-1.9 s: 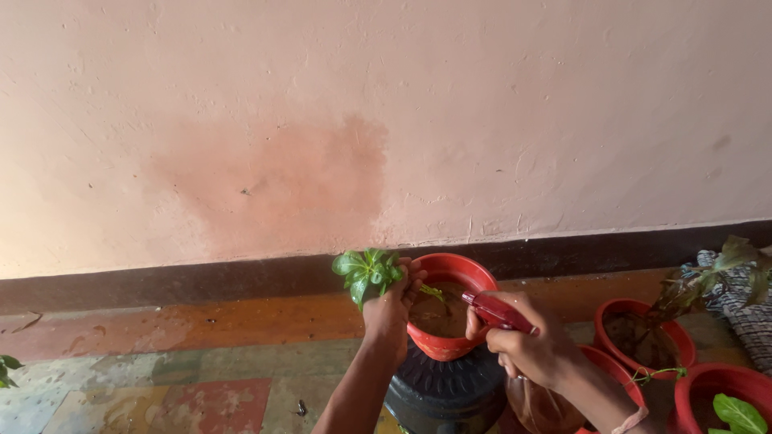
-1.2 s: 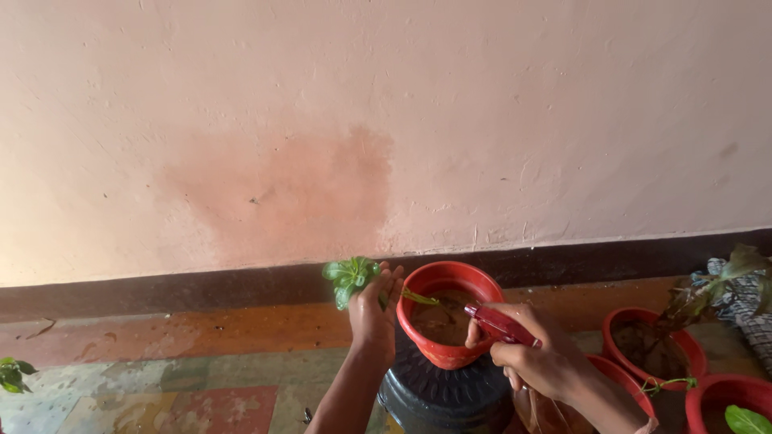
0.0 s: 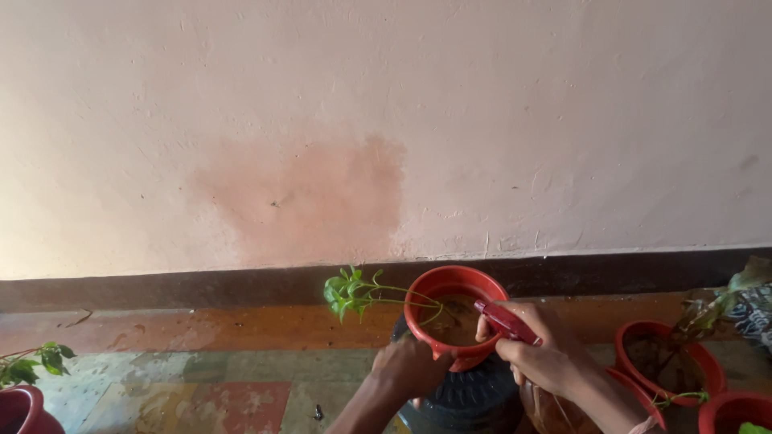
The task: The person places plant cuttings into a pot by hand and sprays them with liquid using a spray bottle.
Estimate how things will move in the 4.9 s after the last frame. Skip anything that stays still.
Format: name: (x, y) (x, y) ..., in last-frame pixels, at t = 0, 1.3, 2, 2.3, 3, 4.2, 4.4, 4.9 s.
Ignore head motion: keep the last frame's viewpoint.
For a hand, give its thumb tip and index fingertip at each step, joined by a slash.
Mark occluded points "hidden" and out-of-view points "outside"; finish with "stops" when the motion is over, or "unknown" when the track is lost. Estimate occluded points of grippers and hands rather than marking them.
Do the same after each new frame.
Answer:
spray bottle with red trigger head: (540, 374) (524, 364) (523, 357) (520, 357) (524, 363) (534, 373) (534, 374) (542, 375)
left hand: (454, 348)/(432, 366) (462, 332)/(475, 336) (411, 296)/(407, 302) (413, 301)/(401, 297) (416, 297)/(408, 288) (416, 299)/(412, 288) (412, 300)/(410, 291) (414, 299)/(408, 293)
right hand: (497, 345)/(485, 339) (490, 348)/(481, 330) (491, 343)/(482, 317) (499, 351)/(487, 341) (493, 343)/(486, 342) (495, 345)/(483, 341) (497, 350)/(490, 350) (500, 358)/(495, 356)

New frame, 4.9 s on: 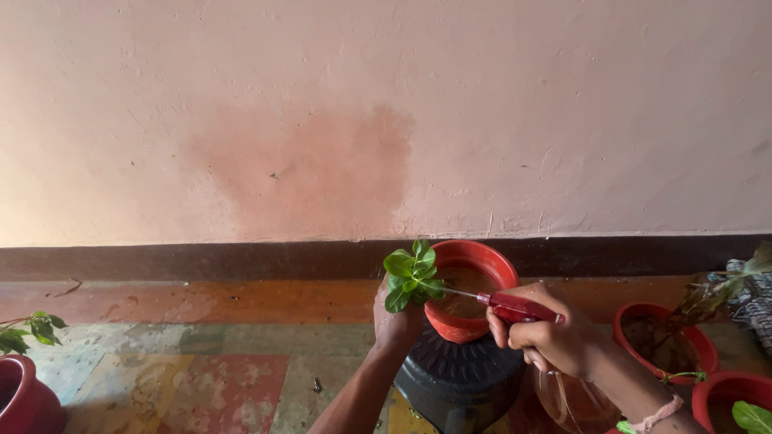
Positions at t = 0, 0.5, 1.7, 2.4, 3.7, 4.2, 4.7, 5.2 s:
spray bottle with red trigger head: (556, 359) (558, 363) (561, 360) (567, 371) (564, 371) (564, 368) (556, 358) (560, 361)
left hand: (420, 280)/(414, 273) (421, 282)/(415, 274) (453, 310)/(444, 289) (452, 318)/(439, 287) (462, 319)/(435, 294) (477, 307)/(480, 304) (441, 263)/(443, 257) (443, 265)/(446, 254)
right hand: (512, 341)/(507, 339) (515, 350)/(507, 348) (518, 334)/(509, 331) (517, 338)/(512, 336) (513, 335)/(500, 308) (517, 334)/(500, 301) (521, 322)/(511, 312) (525, 330)/(517, 323)

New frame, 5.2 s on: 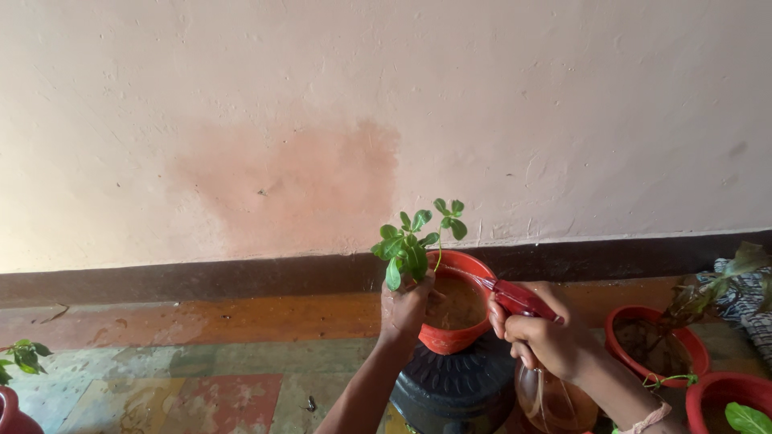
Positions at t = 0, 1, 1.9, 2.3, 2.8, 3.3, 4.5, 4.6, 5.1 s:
left hand: (431, 272)/(433, 261) (432, 273)/(433, 267) (432, 275)/(431, 265) (432, 276)/(432, 263) (430, 277)/(430, 261) (432, 280)/(435, 259) (415, 278)/(406, 276) (414, 280)/(402, 274) (414, 273)/(410, 276)

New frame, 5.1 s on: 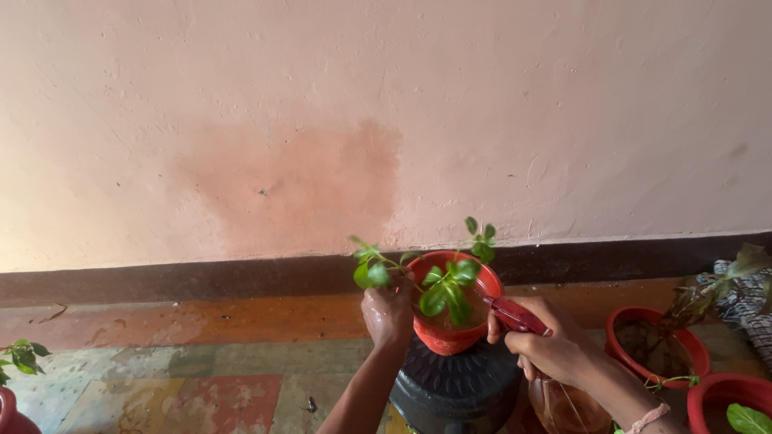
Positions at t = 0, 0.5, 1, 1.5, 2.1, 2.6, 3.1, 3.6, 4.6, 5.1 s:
spray bottle with red trigger head: (551, 371) (548, 371) (549, 373) (548, 362) (551, 357) (555, 363) (532, 376) (534, 380) (510, 343) (532, 330)
small red pot with green seedlings: (452, 303) (452, 303) (452, 303) (452, 303) (452, 303) (452, 303) (441, 304) (440, 309) (443, 302) (465, 288)
left hand: (412, 274)/(407, 277) (441, 282)/(429, 274) (442, 277)/(431, 267) (429, 271)/(430, 273) (433, 282)/(427, 278) (435, 313)/(419, 283) (442, 327)/(412, 290) (433, 317)/(421, 294) (408, 293)/(400, 290) (423, 262)/(416, 260)
right hand: (509, 343)/(498, 337) (505, 343)/(493, 337) (500, 343)/(492, 339) (506, 335)/(497, 329) (518, 329)/(507, 321) (516, 325)/(506, 313) (486, 309)/(498, 315) (487, 318)/(493, 326) (477, 304)/(482, 298) (503, 290)/(517, 273)

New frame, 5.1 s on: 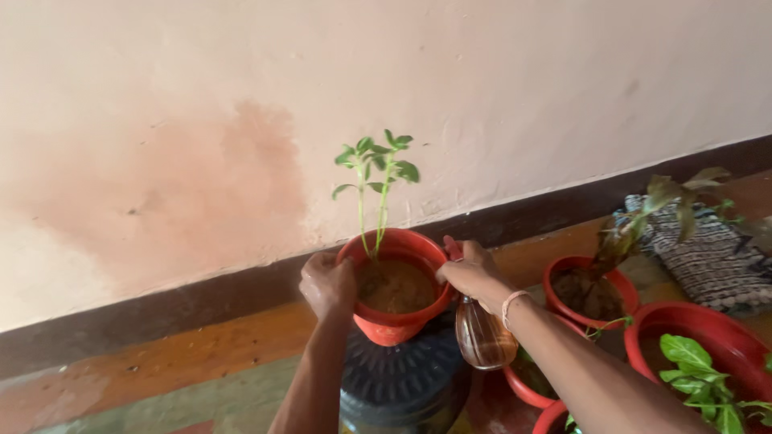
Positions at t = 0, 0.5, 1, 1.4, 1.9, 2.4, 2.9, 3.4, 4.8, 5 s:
spray bottle with red trigger head: (479, 310) (438, 320) (382, 372) (344, 393) (228, 395) outside outside outside outside outside
small red pot with green seedlings: (394, 287) (355, 286) (282, 360) (234, 393) (628, 190) stops
left hand: (346, 261)/(338, 261) (325, 280)/(312, 258) (271, 350)/(245, 329) (242, 380)/(236, 364) outside outside outside outside outside outside
right hand: (441, 274)/(453, 251) (414, 279)/(425, 261) (354, 325)/(366, 314) (306, 349)/(312, 336) (190, 388)/(182, 368) outside outside outside outside outside

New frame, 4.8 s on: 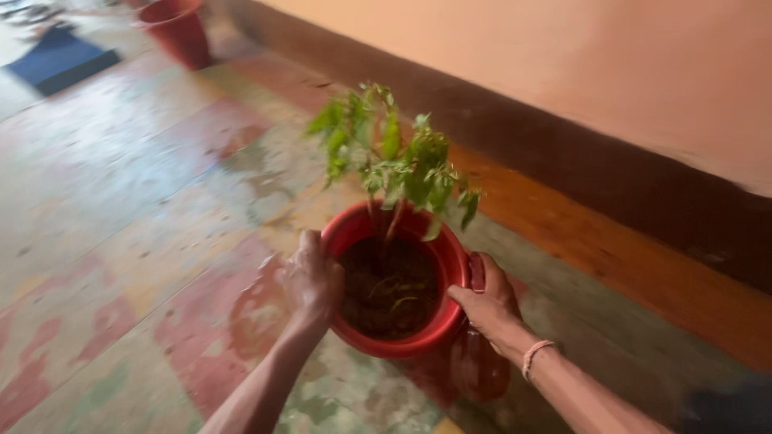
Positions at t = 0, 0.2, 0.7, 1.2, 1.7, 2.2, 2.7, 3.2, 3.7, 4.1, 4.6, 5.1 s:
spray bottle with red trigger head: (479, 335) (589, 345) outside outside hidden hidden hidden hidden hidden hidden hidden hidden
large red pot with drooping leafy plant: (391, 280) (471, 286) outside outside hidden hidden hidden hidden hidden hidden hidden hidden
left hand: (329, 258)/(324, 246) (384, 261)/(380, 244) outside outside outside outside outside outside unknown
right hand: (455, 280)/(469, 250) (547, 284)/(547, 256) outside outside unknown

